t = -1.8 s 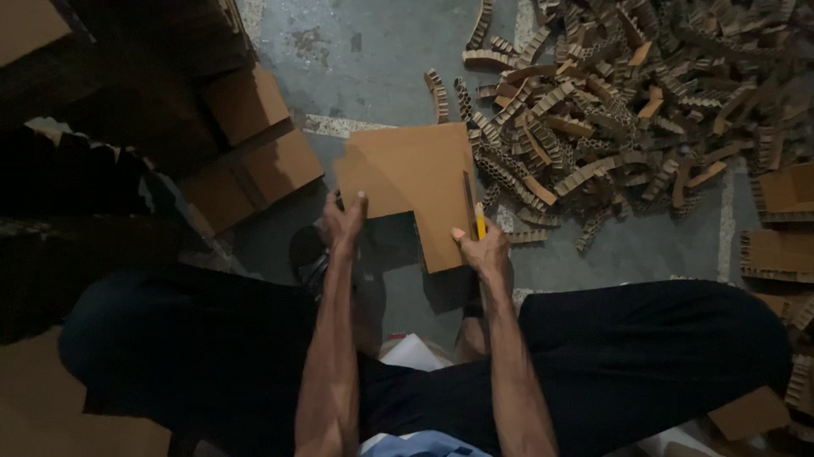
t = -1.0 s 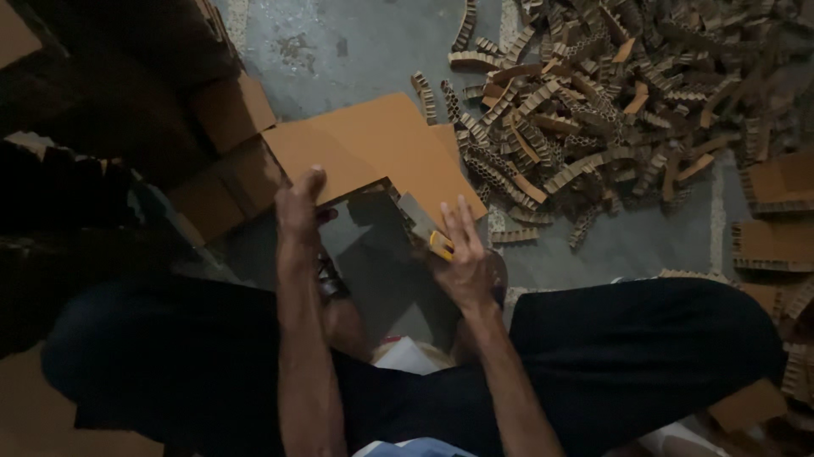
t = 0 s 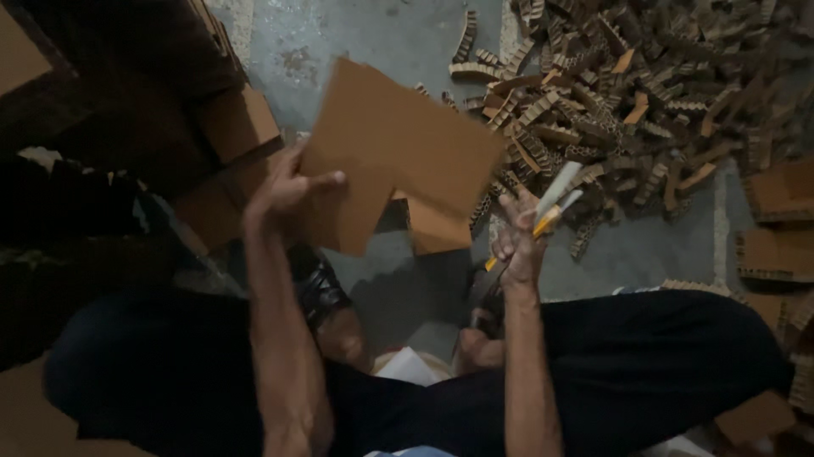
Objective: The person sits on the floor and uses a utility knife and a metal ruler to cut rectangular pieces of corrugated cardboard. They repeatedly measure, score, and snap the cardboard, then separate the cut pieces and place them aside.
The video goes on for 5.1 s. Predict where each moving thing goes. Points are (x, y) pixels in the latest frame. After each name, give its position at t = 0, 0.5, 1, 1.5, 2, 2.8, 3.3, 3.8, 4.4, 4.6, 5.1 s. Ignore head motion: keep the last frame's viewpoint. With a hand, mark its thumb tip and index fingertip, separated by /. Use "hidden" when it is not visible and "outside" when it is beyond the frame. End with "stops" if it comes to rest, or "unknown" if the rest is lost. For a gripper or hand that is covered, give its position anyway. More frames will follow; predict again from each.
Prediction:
yellow utility knife: (547, 220) (497, 238) (492, 213) (484, 234) (483, 233) (473, 162) (479, 163) (483, 163) (443, 170) (444, 166) (427, 165)
metal ruler: (528, 228) (481, 267) (480, 258) (479, 247) (479, 238) (471, 173) (478, 182) (480, 179) (446, 173) (445, 165) (429, 159)
single L-shaped cardboard piece: (394, 146) (422, 158) (428, 165) (413, 162) (416, 160) (413, 165) (419, 166) (420, 163) (391, 156) stops
stack of L-shaped cardboard pieces: (435, 222) (435, 222) (435, 222) (435, 222) (408, 188) (406, 192) (411, 191) (413, 194) (402, 200) stops
left hand: (346, 172)/(335, 135) (389, 125)/(339, 84) (379, 175)/(344, 155) (446, 254)/(393, 228) (419, 256)/(404, 219) (352, 166)/(327, 156) (359, 166)/(334, 140) (379, 183)/(330, 145) (359, 204)/(355, 154) (365, 200)/(324, 156) outside
right hand: (527, 214)/(521, 196) (471, 228)/(490, 232) (462, 218)/(482, 220) (455, 264)/(490, 209) (460, 247)/(474, 225) (446, 171)/(464, 166) (446, 166)/(455, 173) (446, 169)/(473, 163) (436, 183)/(456, 161) (428, 182)/(453, 161) (388, 182)/(406, 154)

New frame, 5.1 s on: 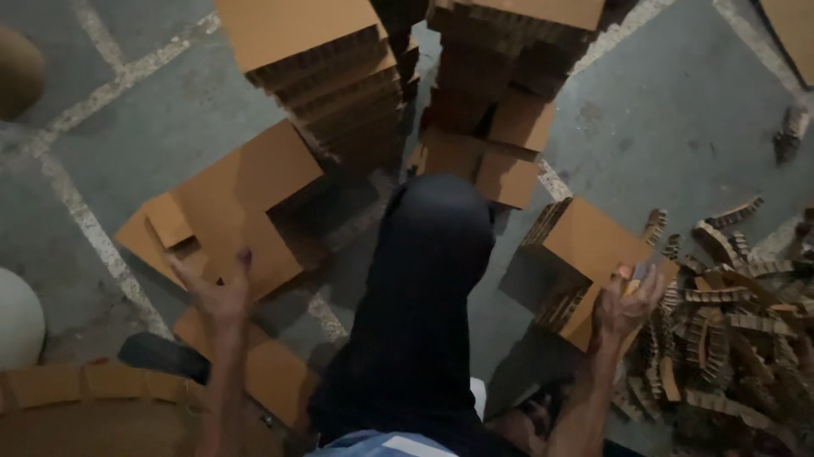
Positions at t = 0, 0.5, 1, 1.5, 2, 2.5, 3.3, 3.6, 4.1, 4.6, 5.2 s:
yellow utility knife: (631, 284) (617, 291) (617, 291) (617, 291) (617, 291) (617, 291) (617, 291) (617, 291) (617, 291) (617, 291) (643, 309)
metal ruler: (633, 282) (626, 291) (618, 299) (618, 299) (618, 299) (618, 299) (618, 299) (618, 299) (618, 299) (618, 299) (643, 307)
stack of scored L-shaped cardboard pieces: (235, 209) (238, 191) (231, 196) (191, 209) (358, 144) (629, 38) (685, 218) (687, 230) (659, 223) (628, 204) (572, 202)
left hand: (246, 246)/(199, 231) (225, 259)/(227, 258) (228, 254)/(236, 249) (288, 226)/(300, 216) (405, 217)/(416, 208) (512, 256)/(521, 249) (558, 239)/(579, 239) (566, 233)/(592, 234) (544, 244)/(580, 244) (552, 216)/(573, 224) (500, 195)/(523, 198)
right hand: (623, 269)/(653, 265) (497, 259)/(488, 225) (236, 255)/(231, 213) (219, 279)/(221, 246) (274, 289)/(263, 254) (743, 319)/(809, 292) (675, 250)/(741, 239) (651, 234)/(719, 227) (603, 240)/(666, 222) (710, 346)/(721, 340) (632, 323)/(671, 317)

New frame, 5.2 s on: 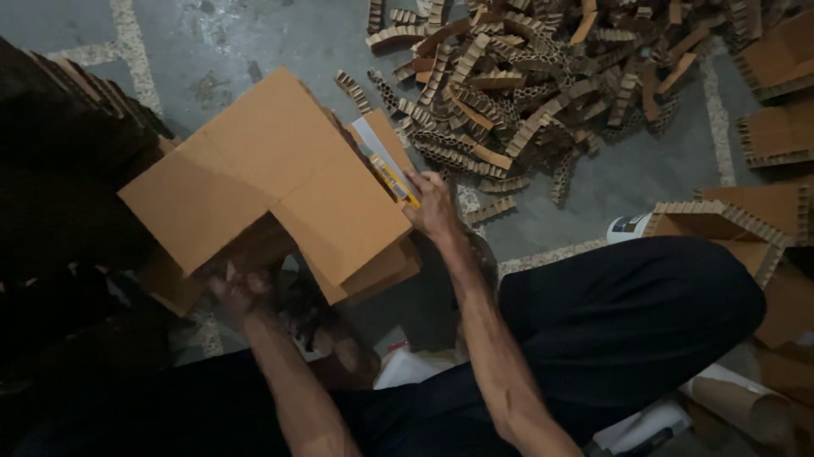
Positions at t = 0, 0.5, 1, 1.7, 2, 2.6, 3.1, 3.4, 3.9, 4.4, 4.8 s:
yellow utility knife: (394, 182) (457, 163) (470, 195) stops
metal ruler: (397, 175) (449, 191) (389, 203) stops
stack of L-shaped cardboard pieces: (384, 282) (384, 282) (384, 282) (380, 258) (403, 252) (382, 260) (385, 249) (380, 250) (347, 235) (324, 243) (311, 245)
stack of scored L-shaped cardboard pieces: (277, 171) (277, 162) (282, 161) (338, 129) (340, 125) (333, 119) (339, 107) (330, 105) (302, 85) (298, 98) (295, 103)
left hand: (208, 272)/(233, 239) (206, 251)/(231, 221) (211, 250)/(229, 224) (271, 223)/(276, 198) (334, 244)/(311, 232) (368, 251)/(352, 235) (372, 246)/(364, 236) (372, 248)/(361, 239) (358, 233)/(352, 231) (371, 240)/(310, 197) (374, 241)/(308, 203)
right hand: (398, 205)/(408, 167) (453, 187)/(466, 168) (411, 176)/(407, 169) (451, 191)/(458, 173) (457, 193)/(462, 173) (439, 224)/(438, 203) (444, 251)/(439, 229) (438, 226)/(431, 203) (397, 220)/(397, 190) (385, 231)/(386, 201) (372, 241)/(405, 181)

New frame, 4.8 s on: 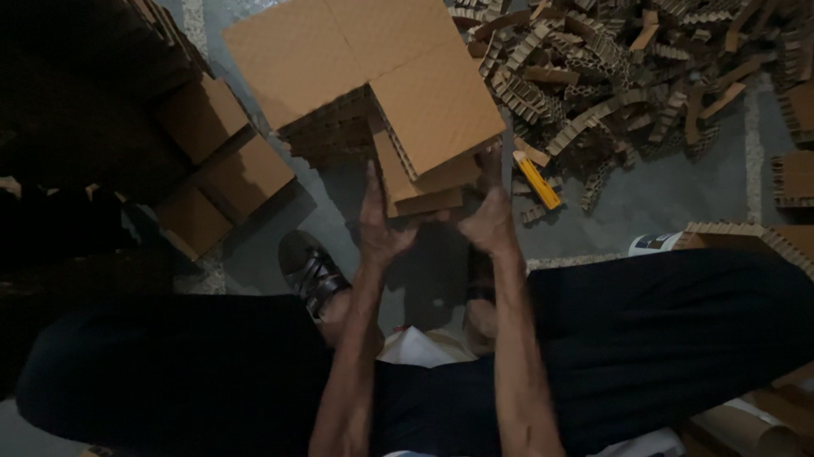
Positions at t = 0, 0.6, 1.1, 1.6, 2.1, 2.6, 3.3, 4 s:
stack of scored L-shaped cardboard pieces: (375, 61) (379, 64) (377, 58) (383, 69) (381, 79) (376, 77) (383, 84) (378, 74)
left hand: (430, 214)/(371, 167) (416, 208)/(384, 175) (437, 195)/(374, 149) (428, 195)/(381, 160) (411, 238)/(391, 209) (403, 219)/(387, 191) (399, 221)/(394, 221) (400, 238)/(386, 233)
right hand: (430, 214)/(472, 157) (444, 195)/(456, 182) (447, 202)/(485, 126) (457, 191)/(481, 152) (443, 215)/(452, 192) (442, 213)/(451, 195) (439, 218)/(445, 202) (476, 205)/(472, 196)

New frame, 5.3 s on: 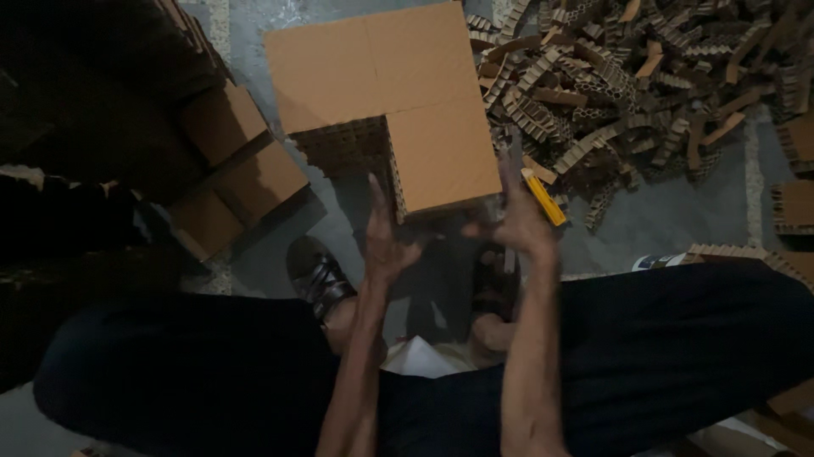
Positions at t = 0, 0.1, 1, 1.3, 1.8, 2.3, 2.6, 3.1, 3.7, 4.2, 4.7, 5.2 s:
yellow utility knife: (544, 198) (544, 198) (544, 198) (544, 198) (544, 198) (544, 198) (544, 198) (544, 198) (544, 198) (547, 185) (550, 173) (577, 163)
metal ruler: (511, 198) (511, 198) (511, 198) hidden hidden hidden hidden hidden (519, 172) (539, 64) (451, 115) (449, 116)
stack of scored L-shaped cardboard pieces: (397, 86) (397, 86) (397, 86) (411, 90) (406, 104) (415, 101) (405, 105) (401, 106) (405, 93) stops
left hand: (440, 233)/(368, 181) (441, 225)/(377, 179) (405, 230)/(353, 193) (387, 193)/(392, 188) (361, 196)/(356, 194) (322, 182)/(315, 175) (327, 180)/(311, 168) (329, 175)/(324, 177) (315, 192)/(297, 182) (338, 91)/(296, 39) (414, 94)/(377, 26) (414, 90)/(350, 13)
right hand: (464, 232)/(501, 146) (470, 231)/(519, 135) (542, 171)/(547, 121) (479, 161)/(486, 152) (465, 176)/(481, 161) (460, 184)/(474, 169) (459, 189)/(472, 173) (461, 197)/(471, 181) (510, 197)/(528, 187) (552, 137)/(571, 97) (545, 187)/(569, 168) (558, 171)/(566, 179)

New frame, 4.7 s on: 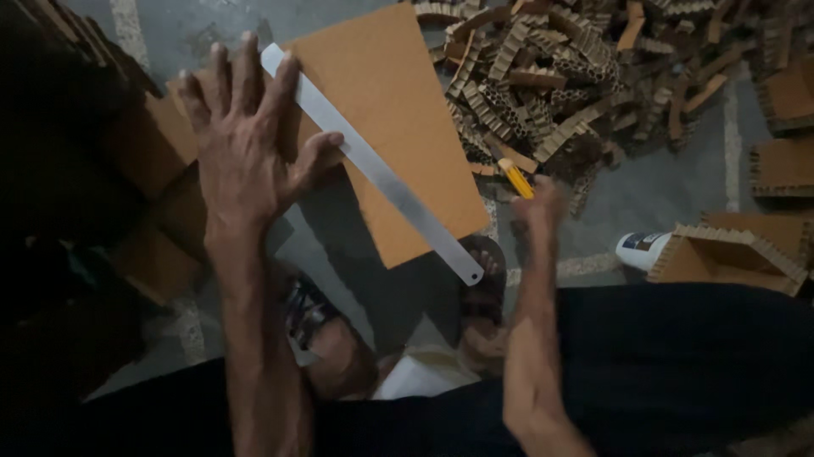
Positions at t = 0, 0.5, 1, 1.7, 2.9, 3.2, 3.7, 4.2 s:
yellow utility knife: (518, 180) (543, 171) (439, 265) (403, 269) (396, 277) (400, 271) stops
metal ruler: (371, 165) (379, 165) (359, 172) (334, 161) stops
stack of scored L-shaped cardboard pieces: (356, 114) (356, 114) (341, 131) (338, 130) (331, 133) stops
left hand: (339, 130)/(288, 52) (337, 127)/(253, 40) (333, 135)/(246, 50) (322, 137)/(269, 53) (342, 169)/(226, 47) stops
right hand: (513, 197)/(537, 174) (524, 181)/(533, 189) (420, 268)/(445, 248) (376, 275)/(392, 234) (362, 280)/(385, 236) (369, 279)/(389, 239) stops

